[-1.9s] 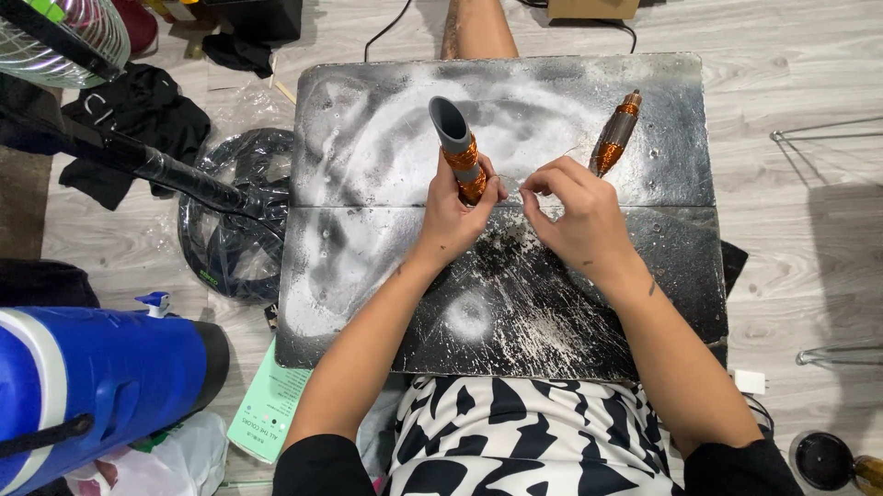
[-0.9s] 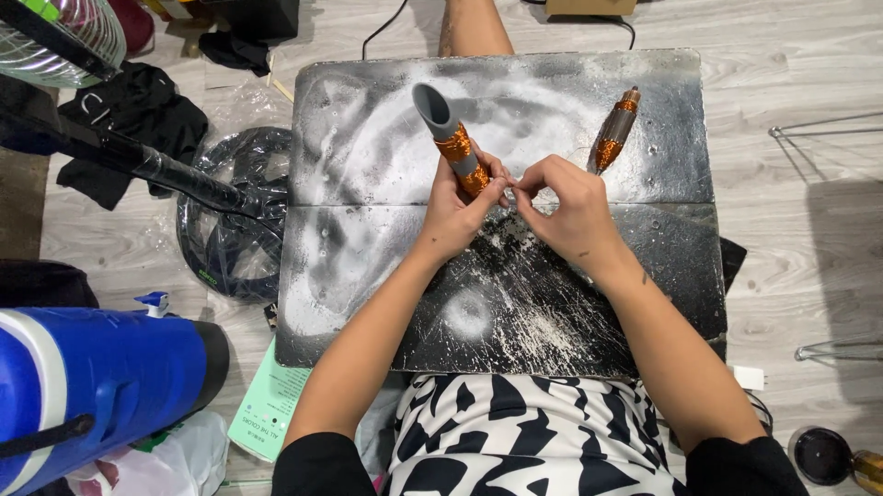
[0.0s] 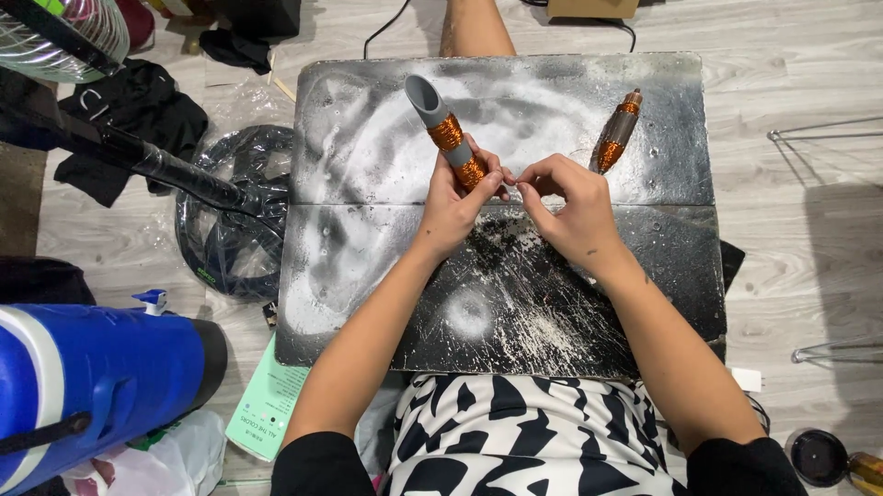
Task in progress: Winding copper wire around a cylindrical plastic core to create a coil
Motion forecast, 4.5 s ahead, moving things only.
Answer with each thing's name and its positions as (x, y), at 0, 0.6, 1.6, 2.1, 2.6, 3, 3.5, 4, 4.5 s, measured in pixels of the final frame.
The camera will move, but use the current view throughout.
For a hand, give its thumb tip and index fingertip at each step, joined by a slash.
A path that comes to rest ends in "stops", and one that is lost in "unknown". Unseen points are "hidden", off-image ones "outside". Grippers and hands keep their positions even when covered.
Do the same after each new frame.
right hand: (522, 183)/(522, 183) (520, 186)/(524, 184) (528, 187)/(521, 187) (528, 195)/(517, 191) (525, 198)/(518, 193) (526, 199)/(526, 193) (532, 187)/(526, 178) (541, 191)/(536, 184) (534, 197)/(535, 193)

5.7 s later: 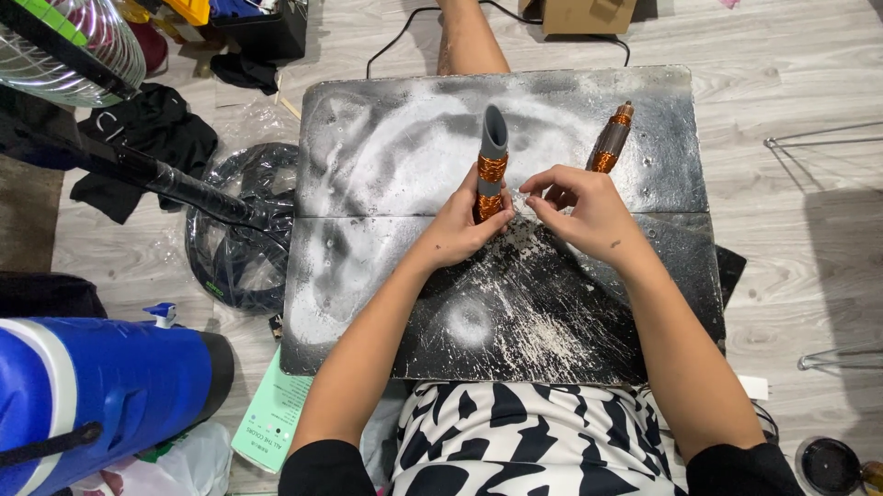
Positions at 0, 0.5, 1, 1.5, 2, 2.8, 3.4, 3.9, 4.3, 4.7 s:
grey plastic tube wound with copper wire: (491, 171) (492, 173) (493, 173) (496, 178) (498, 177) (439, 150) (434, 148) (452, 150) (451, 149) (458, 156)
left hand: (509, 210)/(506, 184) (504, 211)/(503, 183) (502, 214)/(504, 184) (502, 218)/(507, 187) (501, 211)/(503, 182) (477, 174)/(460, 154) (476, 177)/(460, 156) (491, 183)/(476, 163) (490, 182)/(474, 161) (496, 191)/(481, 167)
right hand: (539, 204)/(526, 191) (530, 204)/(516, 197) (532, 203)/(523, 199) (529, 213)/(526, 212) (525, 214)/(534, 211) (523, 195)/(525, 200) (519, 190)/(521, 194) (534, 180)/(532, 190) (529, 196)/(519, 198) (526, 201)/(523, 216)

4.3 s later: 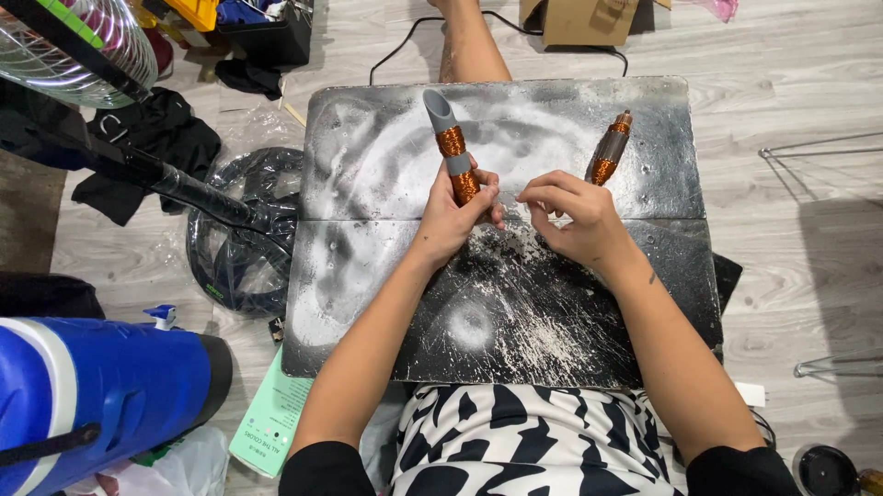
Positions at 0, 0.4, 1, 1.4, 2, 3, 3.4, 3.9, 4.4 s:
grey plastic tube wound with copper wire: (455, 153) (462, 160) (464, 158) (475, 161) (483, 168) (478, 165) (479, 167) (478, 165) (473, 162)
left hand: (493, 186)/(478, 165) (499, 194)/(484, 171) (499, 195)/(487, 171) (506, 199)/(494, 176) (507, 209)/(497, 185) (501, 206)/(491, 181) stops
right hand: (531, 200)/(522, 201) (529, 205)/(526, 219) (523, 188)/(541, 197) (533, 187)/(526, 177) (531, 192)/(527, 193) (527, 195)/(517, 183) (518, 200)/(512, 184) (518, 203)/(513, 195) (518, 197)/(505, 182)

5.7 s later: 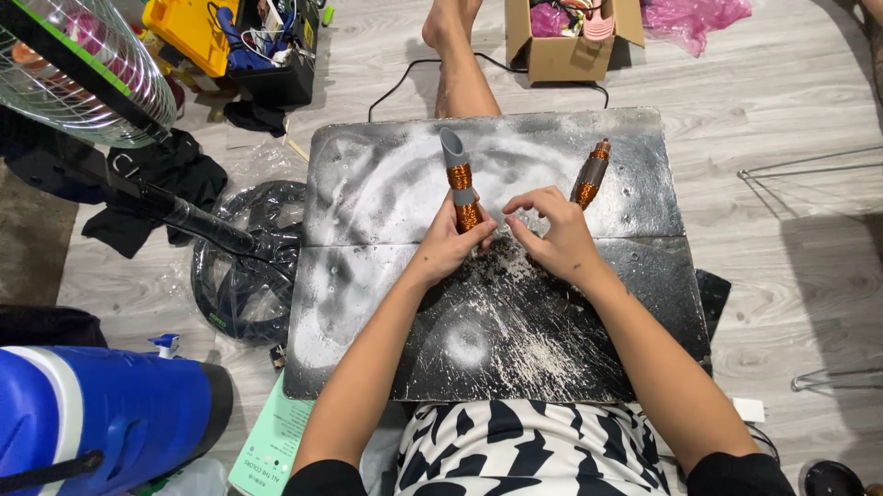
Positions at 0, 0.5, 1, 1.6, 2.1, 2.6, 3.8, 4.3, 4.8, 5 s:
grey plastic tube wound with copper wire: (462, 189) (473, 192) (474, 194) (477, 196) (463, 190) (460, 189) (435, 179) (424, 178) (414, 183) (403, 186)
left hand: (493, 223)/(480, 199) (495, 231)/(488, 206) (493, 231)/(485, 206) (495, 236)/(488, 211) (490, 227)/(482, 203) (491, 225)/(476, 200) (472, 208)/(455, 186) (465, 200)/(444, 180) (458, 196)/(435, 182) (448, 191)/(422, 181)
right hand: (510, 218)/(505, 207) (511, 224)/(507, 222) (512, 225)/(507, 218) (511, 227)/(506, 212) (512, 208)/(506, 204) (515, 213)/(503, 207) (530, 206)/(517, 192) (521, 222)/(518, 209) (532, 200)/(528, 202) (518, 218)/(508, 217)

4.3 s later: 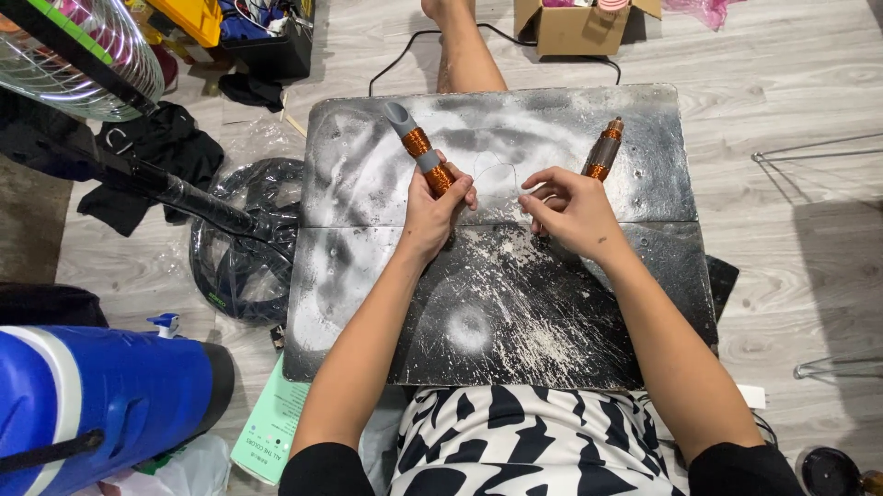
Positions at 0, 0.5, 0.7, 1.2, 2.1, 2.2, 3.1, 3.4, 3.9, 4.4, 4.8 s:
grey plastic tube wound with copper wire: (425, 156) (415, 162) (404, 164) (388, 159) (386, 157) (386, 156) (390, 156) (391, 156) (396, 155) (406, 157) (419, 161)
left hand: (468, 179)/(447, 158) (461, 176)/(437, 160) (451, 170)/(424, 159) (434, 162)/(408, 152) (428, 160)/(404, 151) (428, 160)/(404, 152) (430, 163)/(407, 150) (431, 164)/(407, 151) (436, 164)/(413, 151) (448, 170)/(427, 154) (459, 177)/(438, 158)
right hand: (527, 203)/(524, 190) (538, 181)/(535, 182) (523, 199)/(513, 198) (576, 236)/(555, 230) (497, 231)/(476, 227) (491, 230)/(474, 222) (489, 223)/(486, 215) (489, 222)/(497, 214) (506, 206)/(498, 212) (506, 204)/(497, 208) (501, 203)/(489, 208)

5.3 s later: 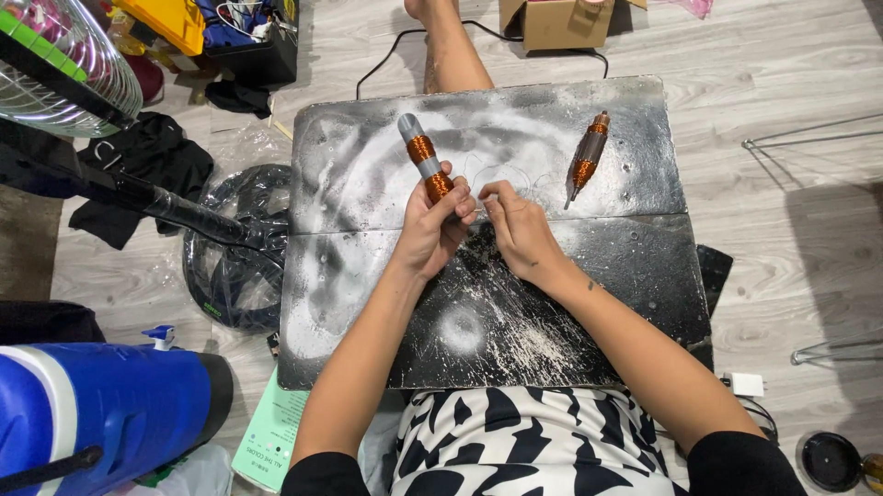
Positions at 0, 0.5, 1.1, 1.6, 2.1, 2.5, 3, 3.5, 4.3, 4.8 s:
grey plastic tube wound with copper wire: (428, 165) (409, 160) (414, 162) (418, 165) (422, 162) (423, 161) (429, 162) (424, 161) (417, 161) (414, 160)
left hand: (461, 189)/(446, 168) (439, 182)/(426, 162) (445, 187)/(433, 165) (450, 194)/(439, 168) (454, 199)/(443, 169) (455, 200)/(446, 170) (461, 200)/(451, 173) (456, 197)/(446, 170) (452, 193)/(439, 169) (450, 192)/(436, 167)
right hand: (492, 199)/(478, 196) (491, 229)/(482, 195) (494, 146)/(494, 144) (534, 83)/(529, 62) (597, 70)/(657, 107) (665, 79)/(736, 84) (689, 41)/outside outside outside outside

